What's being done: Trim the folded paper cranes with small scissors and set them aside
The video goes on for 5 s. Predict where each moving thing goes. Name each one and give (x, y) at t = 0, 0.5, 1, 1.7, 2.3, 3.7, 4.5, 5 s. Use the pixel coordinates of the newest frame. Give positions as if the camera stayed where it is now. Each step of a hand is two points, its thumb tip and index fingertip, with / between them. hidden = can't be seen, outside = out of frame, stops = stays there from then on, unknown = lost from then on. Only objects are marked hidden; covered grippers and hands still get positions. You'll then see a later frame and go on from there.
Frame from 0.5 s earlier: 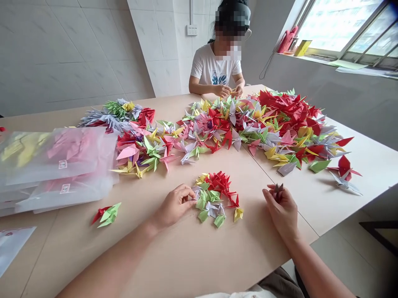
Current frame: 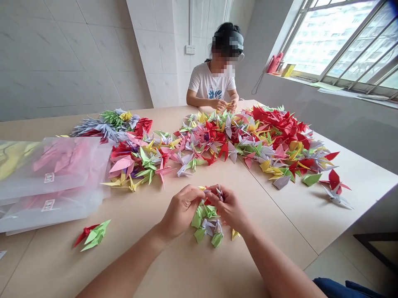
small metal scissors: (220, 194) (222, 192) (223, 195) (219, 202) (213, 207) (212, 209) (159, 212) (156, 205)
lavender paper crane: (206, 194) (206, 197) (206, 200) (204, 202) (201, 200) (201, 201) (114, 213) (87, 240)
left hand: (201, 198)/(209, 200) (202, 199)/(201, 198) (199, 196)/(197, 193) (201, 198)/(202, 196) (200, 198)/(200, 194) (203, 203)/(201, 201) unknown
right hand: (207, 193)/(204, 196) (209, 192)/(209, 199) (210, 195)/(212, 203) (206, 201)/(208, 206) (207, 208)/(205, 207) (211, 209)/(201, 201) (145, 216)/(139, 205) (137, 209)/(137, 194)

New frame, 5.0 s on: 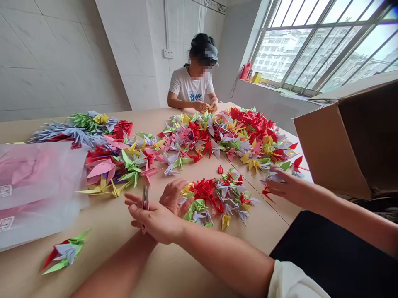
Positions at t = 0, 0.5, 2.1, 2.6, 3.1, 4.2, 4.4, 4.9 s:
small metal scissors: (145, 203) (190, 185) (235, 167) hidden hidden (193, 169) (196, 168) (197, 167)
light green paper crane: hidden hidden (226, 172) (226, 172) hidden (184, 178) stops
small heap of multicolored paper cranes: (216, 199) (216, 199) (192, 220) (190, 221) (190, 233) (187, 205) stops
right hand: (124, 208)/(123, 196) (188, 182)/(177, 167) (233, 169)/(229, 163) (198, 190)/(190, 182) unknown

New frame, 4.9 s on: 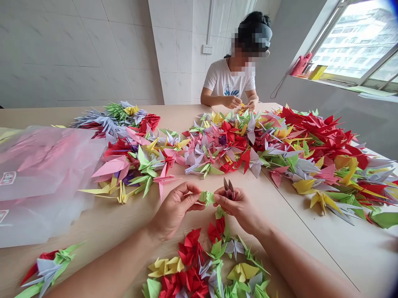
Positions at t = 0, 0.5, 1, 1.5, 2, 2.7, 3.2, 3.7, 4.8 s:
small metal scissors: (229, 191) (227, 203) (229, 197) (226, 204) (227, 204) (219, 210) (222, 184) (212, 197) (211, 201)
light green paper crane: (207, 198) (208, 206) (207, 202) (207, 204) (209, 205) (208, 203) (200, 192) (201, 194) (198, 194)
left hand: (201, 195)/(199, 194) (207, 206)/(209, 201) (205, 203)/(205, 198) (207, 206)/(207, 204) (208, 206)/(208, 204) (211, 211)/(211, 202) (199, 194)/(202, 193) (198, 197)/(200, 198) (199, 198)/(199, 199)
right hand: (214, 196)/(214, 204) (213, 202)/(209, 198) (212, 200)/(213, 205) (211, 205)/(212, 209) (212, 204)/(214, 210) (218, 212)/(212, 210) (223, 188)/(215, 184) (213, 200)/(208, 203) (213, 203)/(208, 204)

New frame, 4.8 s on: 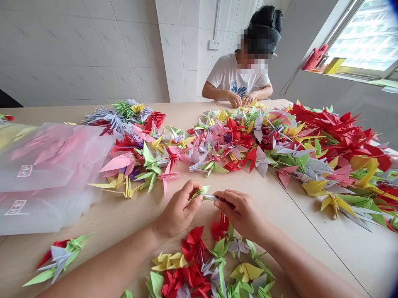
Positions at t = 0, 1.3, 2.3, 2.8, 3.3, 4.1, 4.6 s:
small metal scissors: (215, 199) (214, 199) (217, 196) (219, 190) (214, 193) stops
left hand: (202, 196)/(203, 197) (200, 196)/(204, 196) (200, 194)/(202, 195) (200, 189)/(203, 182) (201, 189)/(203, 183) (203, 192)/(202, 188) (204, 192)/(204, 188)
right hand: (216, 201)/(211, 202) (214, 204)/(212, 201) (218, 200)/(215, 196) (220, 196)/(218, 190) (218, 198)/(217, 199) stops

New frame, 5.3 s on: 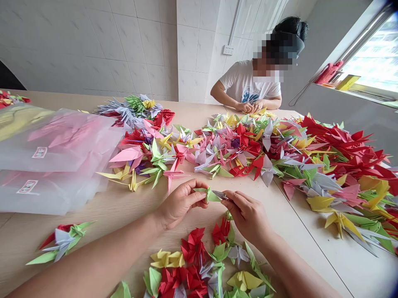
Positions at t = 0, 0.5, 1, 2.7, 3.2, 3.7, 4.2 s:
small metal scissors: (221, 195) (218, 199) (219, 199) (249, 188) (252, 189) (251, 189) (239, 197)
light green paper crane: (209, 195) (207, 194) (206, 192) hidden (73, 255) stops
small heap of multicolored paper cranes: (208, 264) (208, 264) (208, 264) (208, 264) outside outside outside
right hand: (225, 201)/(222, 199) (222, 204)/(219, 200) (223, 203)/(220, 200) (246, 187)/(235, 190) (251, 189)/(237, 190) (247, 189)/(235, 192) (232, 201)/(226, 204)

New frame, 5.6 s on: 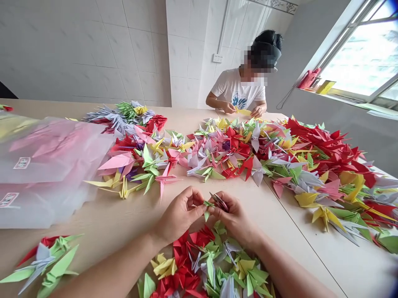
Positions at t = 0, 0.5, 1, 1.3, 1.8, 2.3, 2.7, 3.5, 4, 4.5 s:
light green paper crane: (208, 208) (207, 207) (209, 208) (209, 207) (209, 206) (208, 206) (208, 207) (209, 206) (204, 196) (201, 193)
left hand: (207, 207)/(203, 204) (207, 207)/(204, 202) (209, 208)/(209, 207) (208, 208)/(207, 206) (208, 207)/(206, 205) (208, 207)/(206, 206) (207, 208)/(206, 208) (208, 209)/(207, 206) (202, 197)/(203, 195) (198, 192)/(200, 190)
right hand: (209, 207)/(212, 208) (211, 205)/(213, 209) (211, 207)/(212, 210) (214, 205)/(214, 210) (214, 205)/(215, 210) (214, 205)/(213, 211) (213, 209)/(210, 210) (213, 206)/(213, 210) (220, 201)/(211, 202) (215, 200)/(213, 208)

